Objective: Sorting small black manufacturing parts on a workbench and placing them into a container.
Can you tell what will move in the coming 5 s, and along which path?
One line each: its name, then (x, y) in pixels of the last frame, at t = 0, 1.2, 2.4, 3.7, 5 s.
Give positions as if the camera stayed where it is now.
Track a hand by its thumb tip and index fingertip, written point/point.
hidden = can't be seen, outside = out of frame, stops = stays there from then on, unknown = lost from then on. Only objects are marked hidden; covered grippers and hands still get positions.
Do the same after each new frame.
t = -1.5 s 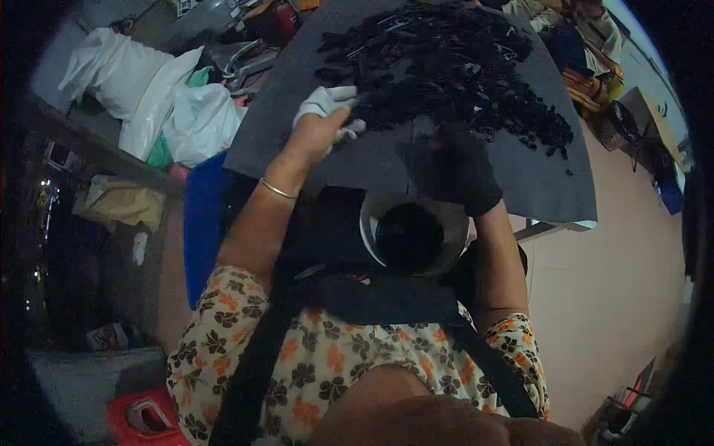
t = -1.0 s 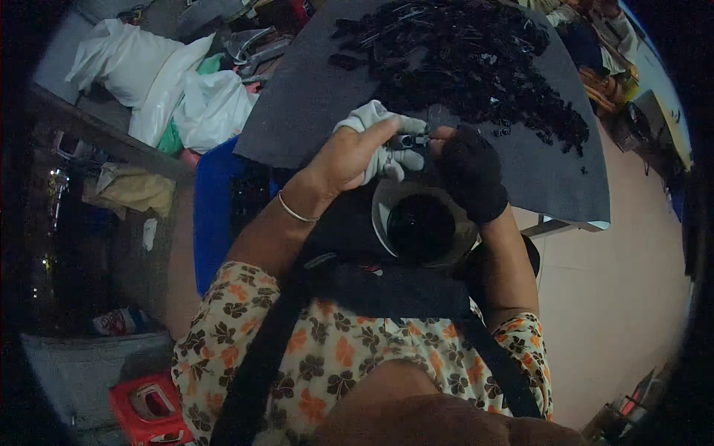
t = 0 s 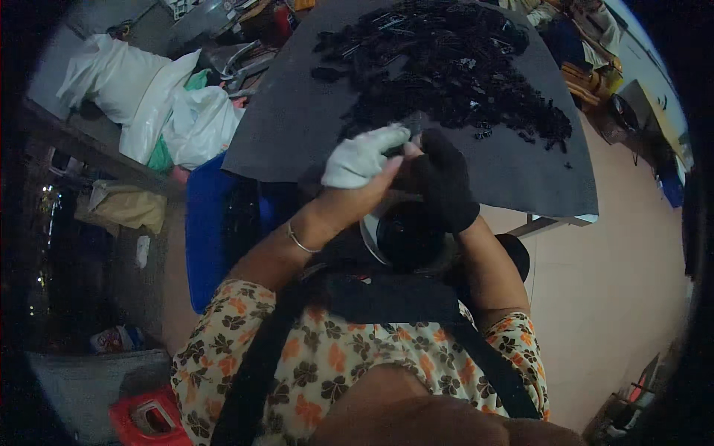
black plastic clip: hidden (361, 78) (398, 173) hidden hidden
black plastic clip: hidden hidden hidden (392, 115) (399, 143)
left hand: (396, 158)/(405, 130) (352, 81)/(352, 77) (391, 172)/(401, 157) (374, 117)/(385, 107) (395, 148)/(400, 134)
right hand: (405, 149)/(408, 142) (464, 132)/(464, 117) (405, 178)/(411, 158) (443, 144)/(443, 132) (424, 167)/(416, 154)

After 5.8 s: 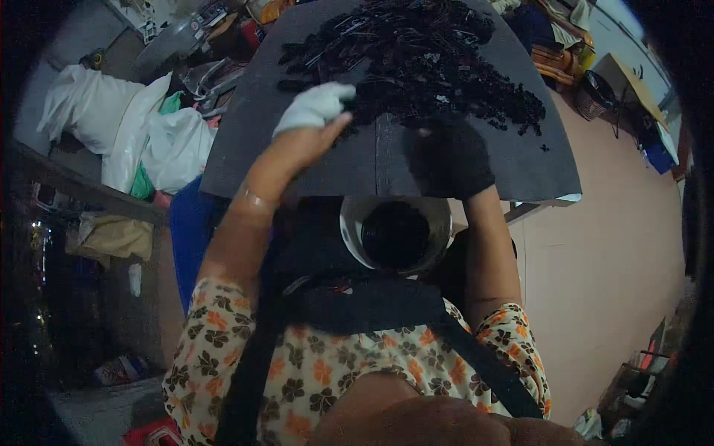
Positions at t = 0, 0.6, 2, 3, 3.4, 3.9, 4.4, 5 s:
black plastic clip: hidden (377, 86) (369, 142) (362, 159) (369, 181) hidden hidden hidden
black plastic clip: (292, 86) (292, 86) (292, 86) (292, 86) (292, 86) (297, 89) (304, 115) (364, 139)
left hand: (349, 114)/(352, 94) (362, 92)/(367, 82) (373, 153)/(368, 129) (354, 167)/(356, 150) (351, 172)/(352, 152) (300, 89)/(298, 81) (300, 111)/(300, 107) (364, 148)/(367, 123)
right hand: (416, 148)/(421, 132) (427, 135)/(428, 114) (391, 140)/(387, 138) (372, 171)/(374, 144) (387, 188)/(389, 172) (399, 136)/(402, 114) (404, 138)/(405, 126) (392, 154)/(386, 133)

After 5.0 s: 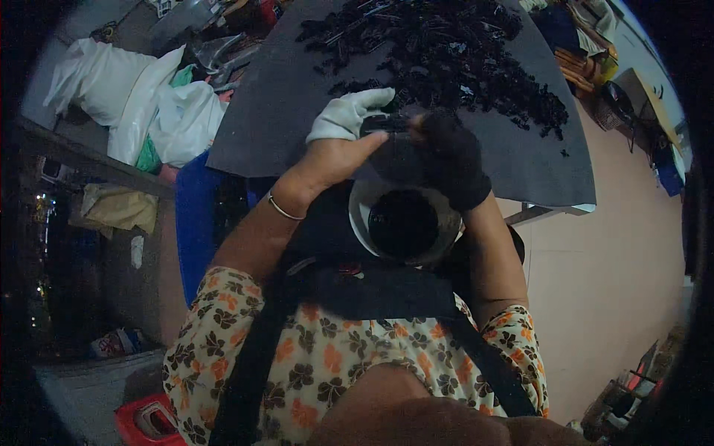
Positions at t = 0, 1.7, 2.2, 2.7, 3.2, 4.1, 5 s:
black plastic clip: hidden (348, 53) (358, 66) (370, 100) (393, 121) (391, 130) (389, 128)
left hand: (385, 133)/(391, 107) (352, 61)/(352, 47) (344, 64)/(351, 56) (364, 109)/(365, 90) (389, 129)/(395, 105) (390, 109)/(392, 116) (370, 107)/(383, 114)
right hand: (413, 141)/(410, 120) (438, 128)/(439, 114) (440, 137)/(442, 125) (436, 125)/(435, 119) (416, 128)/(409, 119) (401, 147)/(410, 118) (406, 141)/(408, 128)

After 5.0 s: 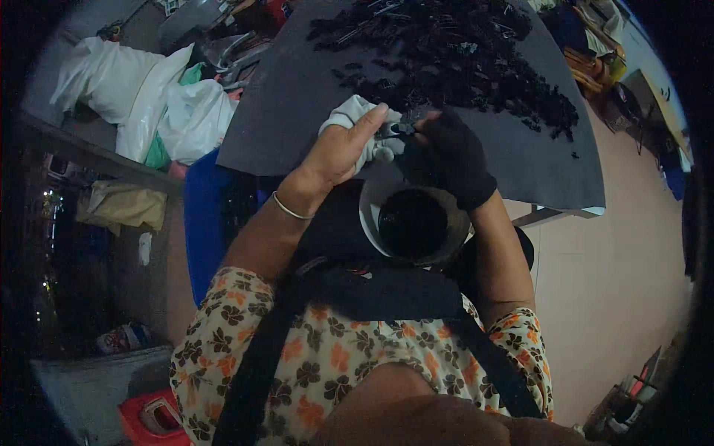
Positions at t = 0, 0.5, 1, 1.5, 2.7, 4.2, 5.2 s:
black plastic clip: (399, 128) (398, 132) (389, 137) (399, 165) hidden hidden hidden
black plastic clip: hidden hidden hidden hidden (358, 72) (385, 139) hidden
left hand: (380, 108)/(393, 115) (390, 129)/(392, 121) (386, 137)/(384, 126) (386, 172)/(390, 154) (350, 75)/(351, 61) (382, 145)/(380, 129) (470, 64)/(460, 37)
right hand: (415, 141)/(418, 128) (412, 155)/(414, 128) (410, 158)/(410, 130) (404, 177)/(410, 158) (427, 132)/(432, 124) (403, 157)/(400, 141) (442, 129)/(442, 113)

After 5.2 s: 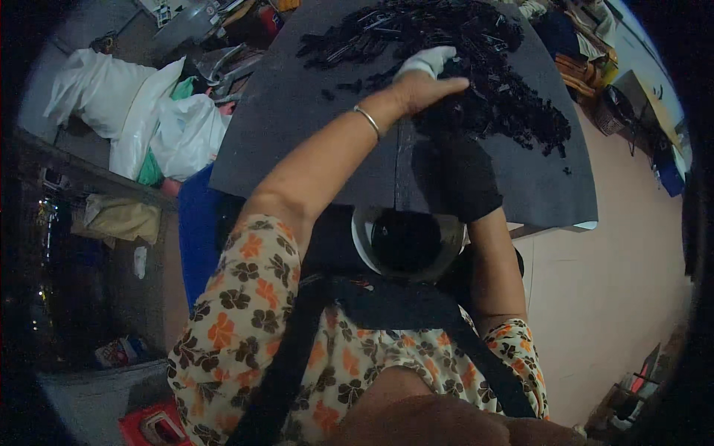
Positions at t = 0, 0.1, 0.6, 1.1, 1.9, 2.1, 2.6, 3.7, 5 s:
pile of small black parts: (441, 67) (449, 66) (448, 69) (446, 78) (452, 84) stops
black plastic clip: hidden hidden hidden hidden (354, 133) (349, 135) (385, 165) (400, 166) hidden
left hand: (466, 84)/(457, 55) (454, 57)/(444, 38) (338, 25)/(320, 23) (382, 70)/(383, 54) (348, 148)/(347, 126) (353, 145)/(351, 123) (386, 176)/(395, 152) (392, 180)/(400, 154) (366, 127)/(374, 102)
right hand: (437, 153)/(437, 136) (441, 155)/(441, 140) (451, 169)/(451, 157) (442, 166)/(448, 156) (456, 138)/(456, 126) (446, 150)/(445, 134) (415, 178)/(411, 168) (401, 171)/(401, 172) (426, 169)/(427, 148)

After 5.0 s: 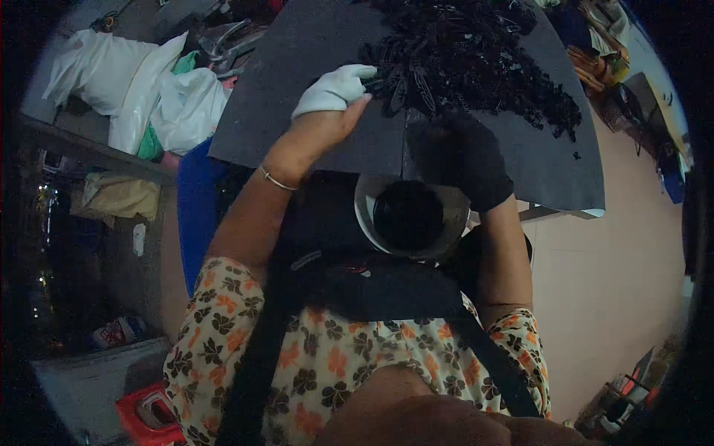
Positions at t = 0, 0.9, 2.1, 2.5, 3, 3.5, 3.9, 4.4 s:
black plastic clip: (373, 85) (387, 138) hidden hidden hidden hidden hidden hidden
black plastic clip: hidden hidden hidden (378, 89) (408, 131) (398, 138) (397, 148) (393, 164)
left hand: (367, 96)/(375, 71) (389, 149)/(395, 122) (394, 97)/(387, 91) (368, 91)/(374, 82) (403, 134)/(412, 120) (403, 150)/(407, 123) (398, 153)/(403, 139) (391, 174)/(398, 152)
right hand: (429, 143)/(431, 121) (416, 163)/(408, 145) (455, 123)/(461, 106) (463, 132)/(470, 118) (436, 152)/(428, 137) (432, 159)/(425, 147) (416, 173)/(408, 160) (406, 168)/(410, 152)

